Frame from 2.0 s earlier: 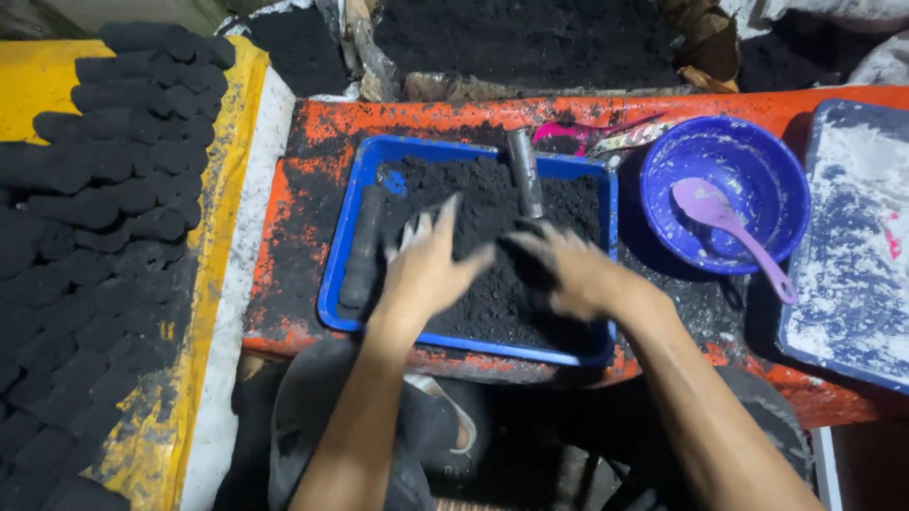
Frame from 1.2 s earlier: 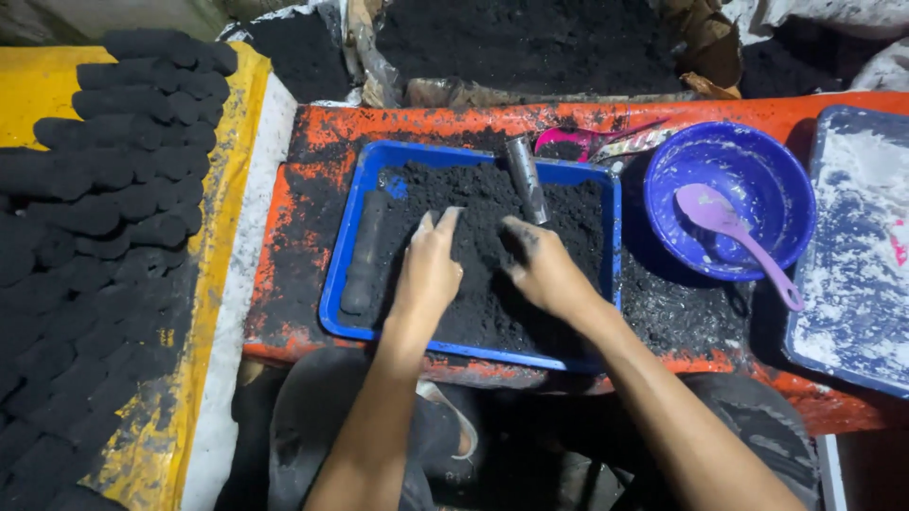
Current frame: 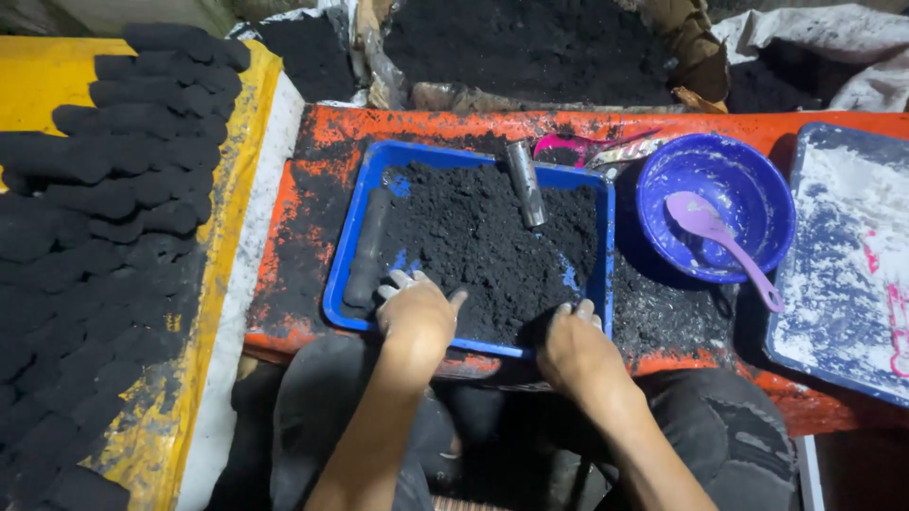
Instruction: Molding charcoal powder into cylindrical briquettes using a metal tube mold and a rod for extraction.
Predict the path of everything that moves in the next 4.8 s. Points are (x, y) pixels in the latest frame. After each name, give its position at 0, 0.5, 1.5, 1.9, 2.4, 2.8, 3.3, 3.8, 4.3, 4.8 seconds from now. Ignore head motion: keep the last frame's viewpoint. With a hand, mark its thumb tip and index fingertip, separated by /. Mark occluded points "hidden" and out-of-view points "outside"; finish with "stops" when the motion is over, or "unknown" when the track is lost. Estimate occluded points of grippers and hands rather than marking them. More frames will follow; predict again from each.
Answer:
left hand: (458, 289)/(412, 275) (485, 293)/(442, 286) (481, 253)/(475, 229) (463, 264)/(457, 244) (459, 307)/(465, 269) (462, 327)/(431, 313) (485, 329)/(468, 316) (471, 252)/(440, 222) (489, 322)/(454, 216) (478, 272)/(471, 219)
right hand: (551, 346)/(564, 311) (509, 310)/(526, 287) (501, 248)/(530, 218) (503, 263)/(509, 218) (531, 305)/(518, 260) (550, 342)/(561, 334) (510, 323)/(502, 317) (512, 263)/(517, 227) (493, 323)/(508, 211) (471, 290)/(492, 216)

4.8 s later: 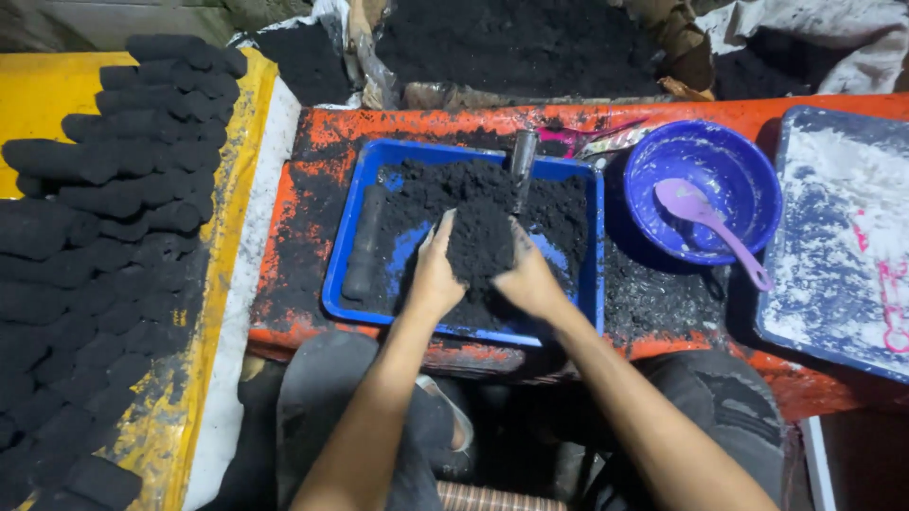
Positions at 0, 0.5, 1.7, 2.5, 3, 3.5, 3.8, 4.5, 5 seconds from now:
black charcoal powder mixture: (480, 238) (478, 221) (478, 238) (472, 229) (474, 222) (476, 221) (477, 226) (474, 232) (483, 216)
left hand: (469, 261)/(460, 210) (457, 236)/(453, 189) (437, 231)/(419, 222) (458, 202)/(446, 197) (441, 185)/(427, 180) (419, 170)/(431, 190) (461, 192)/(448, 185) (504, 234)/(456, 215) (477, 206)/(459, 173)
right hand: (463, 278)/(481, 206) (493, 235)/(502, 197) (524, 234)/(518, 211) (464, 254)/(483, 224) (492, 198)/(505, 187) (513, 194)/(507, 194) (504, 204)/(501, 210) (488, 311)/(491, 233) (493, 237)/(501, 191)

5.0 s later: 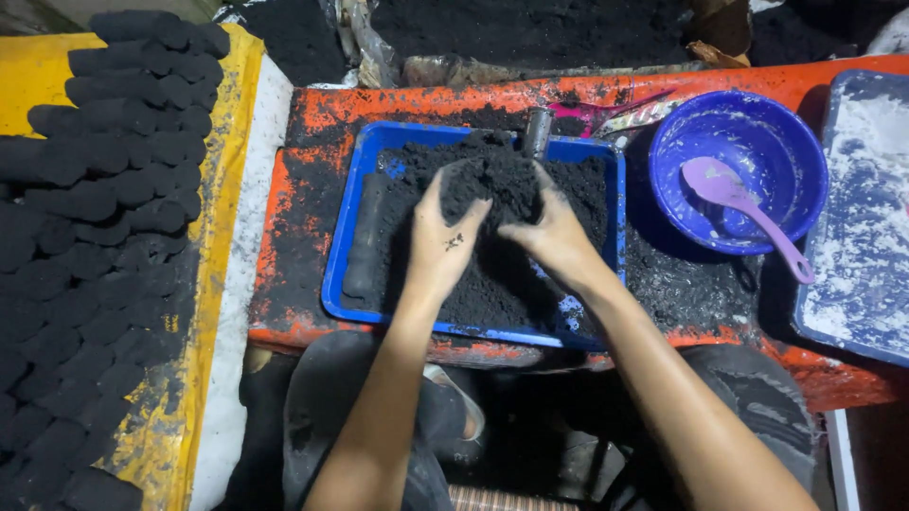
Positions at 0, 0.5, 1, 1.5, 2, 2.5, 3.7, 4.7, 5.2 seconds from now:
black charcoal powder mixture: (491, 206) (489, 212) (497, 224) (483, 228) (489, 221) (489, 207) (492, 221) (478, 227) (475, 223)
left hand: (485, 196)/(464, 159) (477, 188)/(472, 185) (499, 233)/(448, 178) (509, 253)/(457, 231) (503, 209)/(472, 209) (449, 166)/(438, 170) (473, 197)/(447, 189) (457, 173)/(422, 143) (456, 162)/(426, 141)
right hand: (503, 229)/(512, 177) (510, 196)/(508, 173) (539, 204)/(534, 183) (550, 293)/(526, 205) (491, 280)/(504, 211) (491, 193)/(515, 170) (550, 191)/(544, 180) (485, 233)/(478, 188) (463, 243)/(455, 203)

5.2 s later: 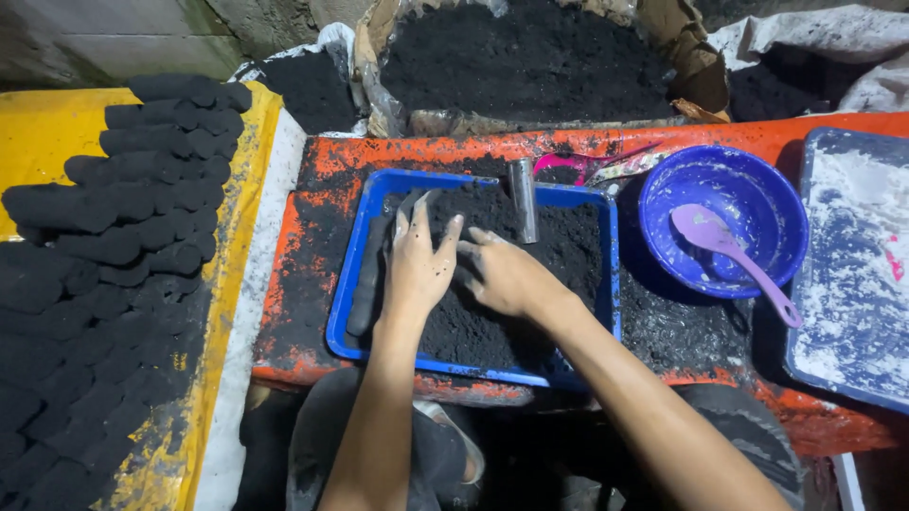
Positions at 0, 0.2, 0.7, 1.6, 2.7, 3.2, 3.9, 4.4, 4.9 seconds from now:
black charcoal powder mixture: (476, 267) (475, 268) (470, 271) (483, 269) (492, 272) (490, 274) (494, 271) (491, 261) (482, 252)
left hand: (458, 212)/(430, 191) (454, 222)/(436, 199) (450, 272)/(446, 239) (452, 251)/(437, 236) (456, 244)/(436, 232) (457, 246)/(439, 232) (478, 265)/(438, 236) (507, 249)/(477, 222) (454, 215)/(430, 209)
right hand: (464, 285)/(457, 247) (486, 273)/(472, 231) (497, 271)/(482, 239) (508, 240)/(500, 225) (564, 237)/(556, 215) (535, 256)/(519, 241) (571, 335)/(542, 246) (490, 297)/(497, 246) (488, 268)/(489, 223)

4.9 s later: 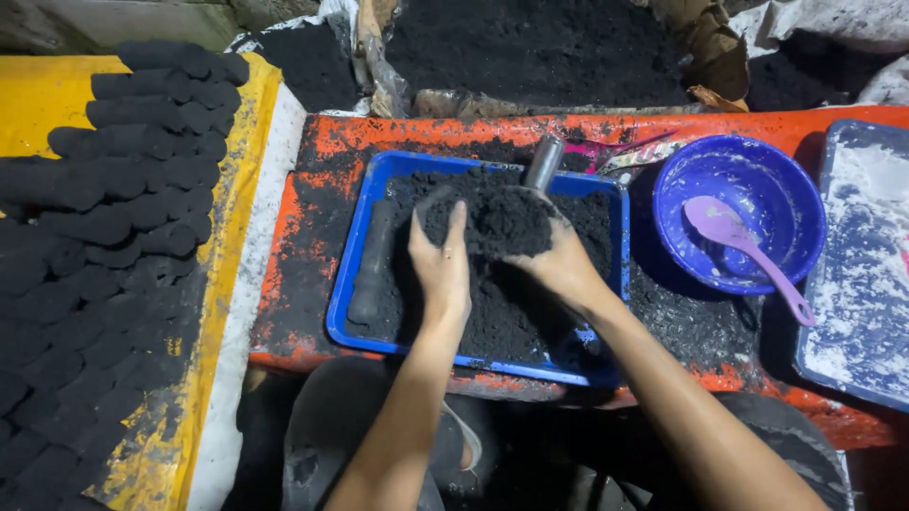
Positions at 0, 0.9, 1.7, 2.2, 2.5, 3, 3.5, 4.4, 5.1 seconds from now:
black charcoal powder mixture: (491, 238) (502, 251) (505, 258) stops
left hand: (464, 199)/(438, 191) (472, 199)/(439, 205) (485, 228)/(471, 227) (473, 232)/(458, 213) (473, 235)/(455, 220) (461, 237)/(439, 217) (510, 273)/(466, 233) (474, 240)/(456, 221) (475, 240)/(460, 218)
right hand: (497, 255)/(499, 208) (537, 229)/(541, 225) (540, 248)/(529, 228) (546, 254)/(531, 227) (545, 257)/(528, 223) (573, 278)/(564, 247) (541, 321)/(533, 250) (556, 239)/(543, 221) (564, 262)/(564, 247)

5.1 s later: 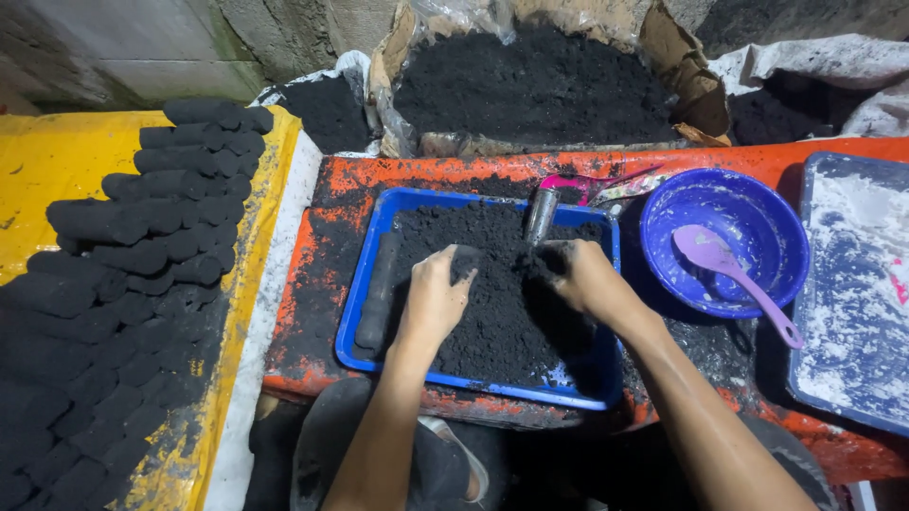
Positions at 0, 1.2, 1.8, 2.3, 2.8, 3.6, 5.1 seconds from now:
metal tube mold: (541, 219) (541, 219) (541, 219) (541, 219) (541, 219) (541, 219) (343, 240)
left hand: (470, 267)/(456, 248) (500, 331)/(471, 279) (504, 305)/(450, 284) (484, 279)/(467, 255) (439, 264)/(429, 279) (465, 278)/(454, 259) (312, 243)/(276, 241)
right hand: (554, 287)/(555, 273) (572, 343)/(554, 287) (513, 367)/(524, 292) (502, 297)/(513, 261) (557, 246)/(530, 250) (545, 285)/(560, 247) (399, 333)/(371, 321)

